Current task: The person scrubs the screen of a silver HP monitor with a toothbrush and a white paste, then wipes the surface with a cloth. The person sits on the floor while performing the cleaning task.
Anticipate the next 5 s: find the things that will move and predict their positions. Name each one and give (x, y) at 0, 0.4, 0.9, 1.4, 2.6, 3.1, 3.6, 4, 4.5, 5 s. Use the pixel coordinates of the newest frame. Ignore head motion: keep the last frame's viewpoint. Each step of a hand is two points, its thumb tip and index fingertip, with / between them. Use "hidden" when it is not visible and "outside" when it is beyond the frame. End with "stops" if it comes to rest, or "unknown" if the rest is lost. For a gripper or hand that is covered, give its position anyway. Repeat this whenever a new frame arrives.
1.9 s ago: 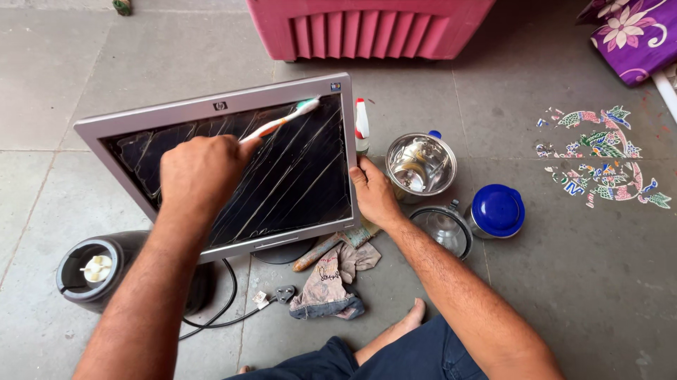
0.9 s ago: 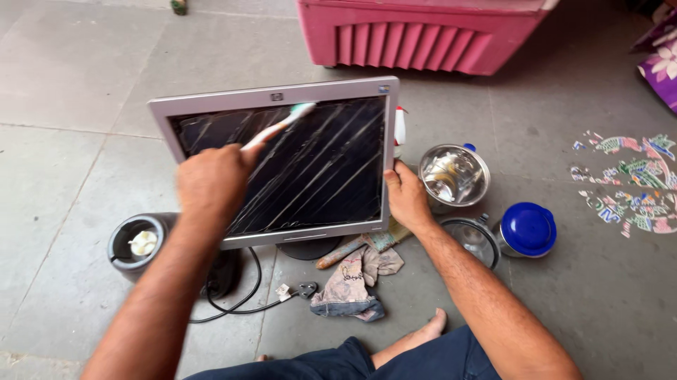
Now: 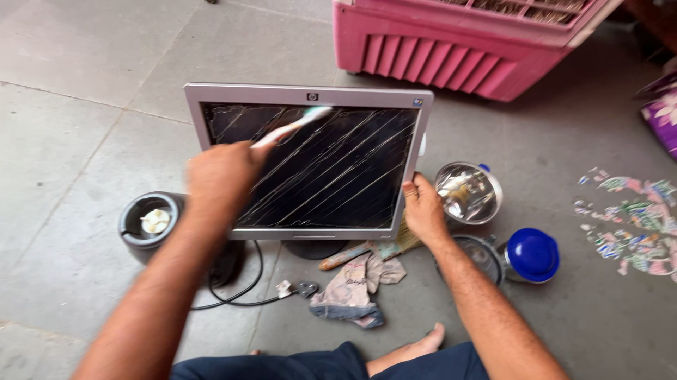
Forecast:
orange and white toothbrush: (277, 134) (309, 140) (279, 158) (273, 156) (318, 198) (321, 222) (361, 182) (310, 168) (323, 170) (330, 165)
left hand: (270, 143)/(250, 162) (306, 160)/(284, 175) (276, 174)/(276, 200) (285, 184)/(278, 203) (310, 212)/(297, 246) (307, 234)/(295, 277) (226, 184)/(209, 172) (205, 169)/(195, 156) (201, 174)/(212, 174) (201, 182)/(211, 179)
right hand: (405, 177)/(403, 174) (389, 177)/(387, 178) (387, 176)/(387, 178) (397, 178)/(397, 180) (393, 177)/(394, 179) (350, 218)/(342, 194) (360, 187)/(355, 174) (315, 172)/(318, 166) (318, 179)/(323, 168) (320, 175)/(324, 170)

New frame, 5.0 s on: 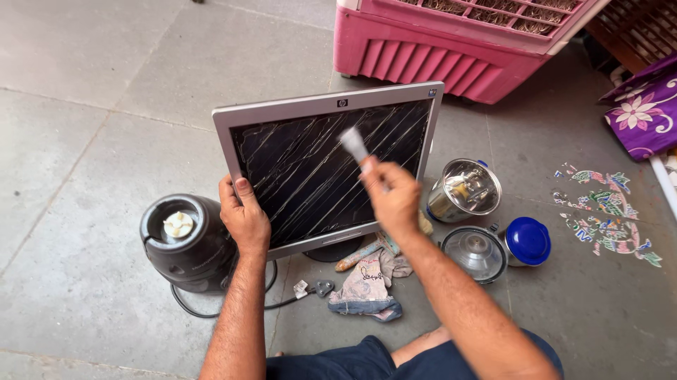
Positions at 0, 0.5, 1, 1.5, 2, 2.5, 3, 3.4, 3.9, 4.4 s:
orange and white toothbrush: (370, 167) (385, 151) (379, 158) (376, 164) (371, 164) (379, 161) (382, 155) (356, 180) (366, 168) (365, 173)
right hand: (361, 177)/(364, 172) (374, 162)/(377, 164) (371, 167)/(370, 166) (369, 177)/(367, 166) (366, 178)/(365, 169) (368, 175)/(365, 168) (375, 167)/(375, 157) (356, 183)/(356, 174) (358, 183)/(357, 179) (362, 183)/(361, 173)

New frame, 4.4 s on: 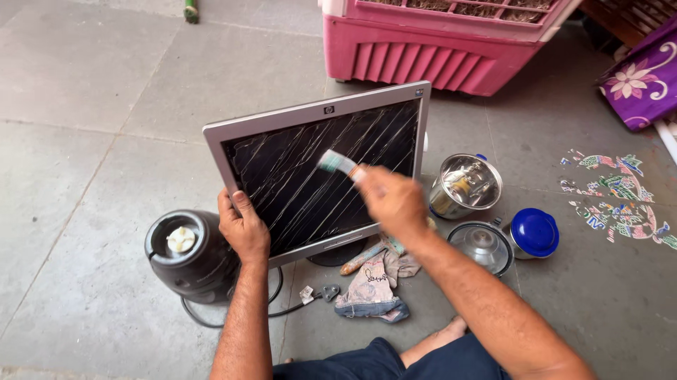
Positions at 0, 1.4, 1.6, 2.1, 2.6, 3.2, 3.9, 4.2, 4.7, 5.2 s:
orange and white toothbrush: (361, 176) (357, 176) (362, 170) (372, 158) (381, 149) (377, 154) (383, 192) (384, 214) (393, 228) (377, 233)
left hand: (240, 190)/(241, 186) (251, 190)/(240, 184) (251, 189)/(239, 183) (252, 190)/(241, 184) (253, 190)/(241, 184) (252, 194)/(242, 188) (241, 194)/(241, 187) (226, 202)/(239, 185) (228, 196)/(251, 191) (227, 196)/(252, 194)
right hand: (358, 186)/(357, 176) (364, 175)/(362, 165) (361, 168)/(361, 161) (363, 168)/(361, 161) (374, 161)/(368, 158) (372, 169)/(363, 166) (377, 204)/(375, 199) (384, 226)/(387, 222) (392, 233)/(402, 230) (379, 238)/(386, 236)

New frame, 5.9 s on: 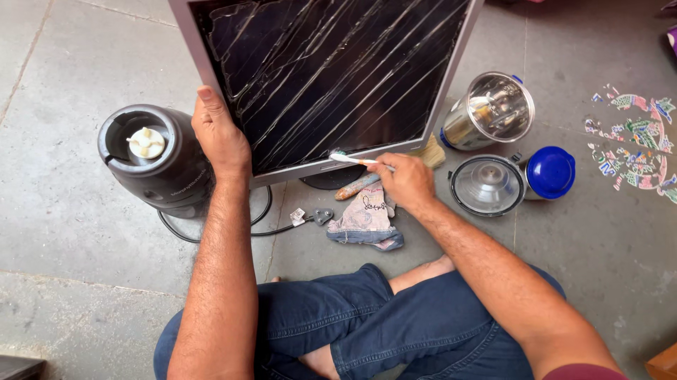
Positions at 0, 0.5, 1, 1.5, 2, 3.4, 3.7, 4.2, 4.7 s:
silver HP monitor: (330, 74) (328, 80) (329, 82) (331, 73) (328, 79) (336, 71) (342, 61) stops
orange and white toothbrush: (365, 161) (378, 134) (367, 157) (447, 105) (436, 105) (327, 176) (322, 177) stops
left hand: (201, 90)/(233, 98) (205, 97)/(234, 104) (208, 98)/(235, 98) (327, 140)/(314, 136) (339, 154)/(332, 155) (335, 178)/(312, 159) (340, 179)/(311, 157) (338, 170)/(314, 158) (336, 171)/(312, 157)
right hand: (372, 165)/(372, 165) (387, 143)/(389, 146) (377, 160)/(380, 160) (433, 114)/(445, 115) (426, 113)/(433, 115) (332, 155)/(334, 149) (329, 154)/(332, 148) (329, 146)/(333, 147) (326, 152)/(329, 149)

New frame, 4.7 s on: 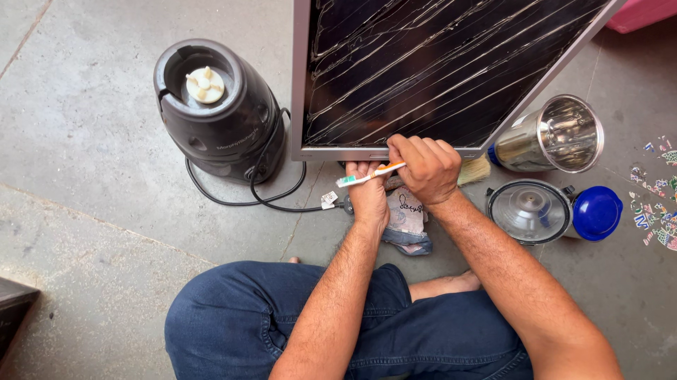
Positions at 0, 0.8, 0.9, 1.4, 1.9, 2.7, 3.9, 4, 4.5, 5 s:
silver HP monitor: (427, 49) (425, 52) (424, 53) (419, 55) (414, 64) (411, 66) (402, 69) (404, 72) (412, 69) (425, 75)
orange and white toothbrush: (377, 173) (402, 160) (414, 152) (415, 164) (431, 161) (435, 163) (442, 144) (447, 135) (455, 154) (475, 156)
left hand: (384, 166)/(361, 145) (381, 160)/(366, 147) (378, 163)/(364, 147) (386, 159)/(373, 144) (392, 151)/(382, 144) (382, 157)/(378, 149) (386, 148)/(378, 148) (379, 152)/(374, 150) (337, 165)/(356, 146) (323, 155)/(309, 150)
right hand: (391, 144)/(396, 141) (403, 156)/(422, 145) (409, 167)/(420, 158) (422, 171)/(424, 167) (432, 167)/(434, 161) (432, 171)/(435, 159) (436, 150)/(441, 143) (444, 144)/(449, 137) (454, 155)/(452, 152) (476, 160)/(474, 150)

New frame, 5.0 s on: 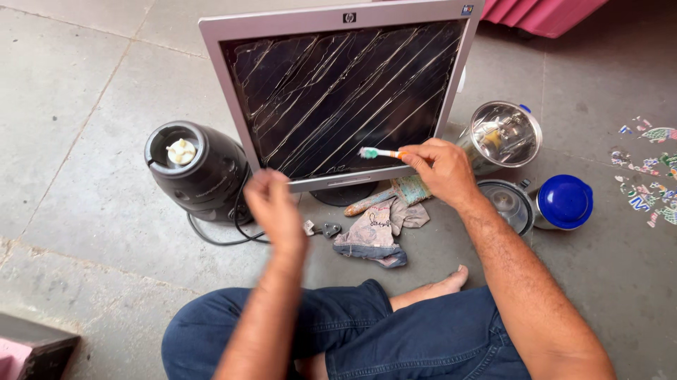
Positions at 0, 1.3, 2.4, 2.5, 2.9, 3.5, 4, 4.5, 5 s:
orange and white toothbrush: (398, 154) (296, 213) (478, 233) stops
pink and blue-grey cloth: (376, 232) (376, 232) (371, 229) (370, 210) (384, 48) (369, 146) (305, 141) (362, 87) (402, 35)
left hand: (278, 178)/(270, 176) (229, 111)/(248, 94) (240, 112)/(252, 94) (235, 107)/(250, 93) (230, 100)/(246, 84) (233, 100)/(247, 87) (214, 121)/(245, 86) (239, 110)/(253, 90) (255, 104)/(261, 111)
right hand: (404, 157)/(404, 150) (304, 221)/(295, 210) (370, 247)/(361, 213) (381, 223)/(376, 195) (363, 69)/(394, 6) (358, 166)/(358, 129) (295, 183)/(277, 162) (357, 122)/(356, 84) (373, 62)/(398, 7)

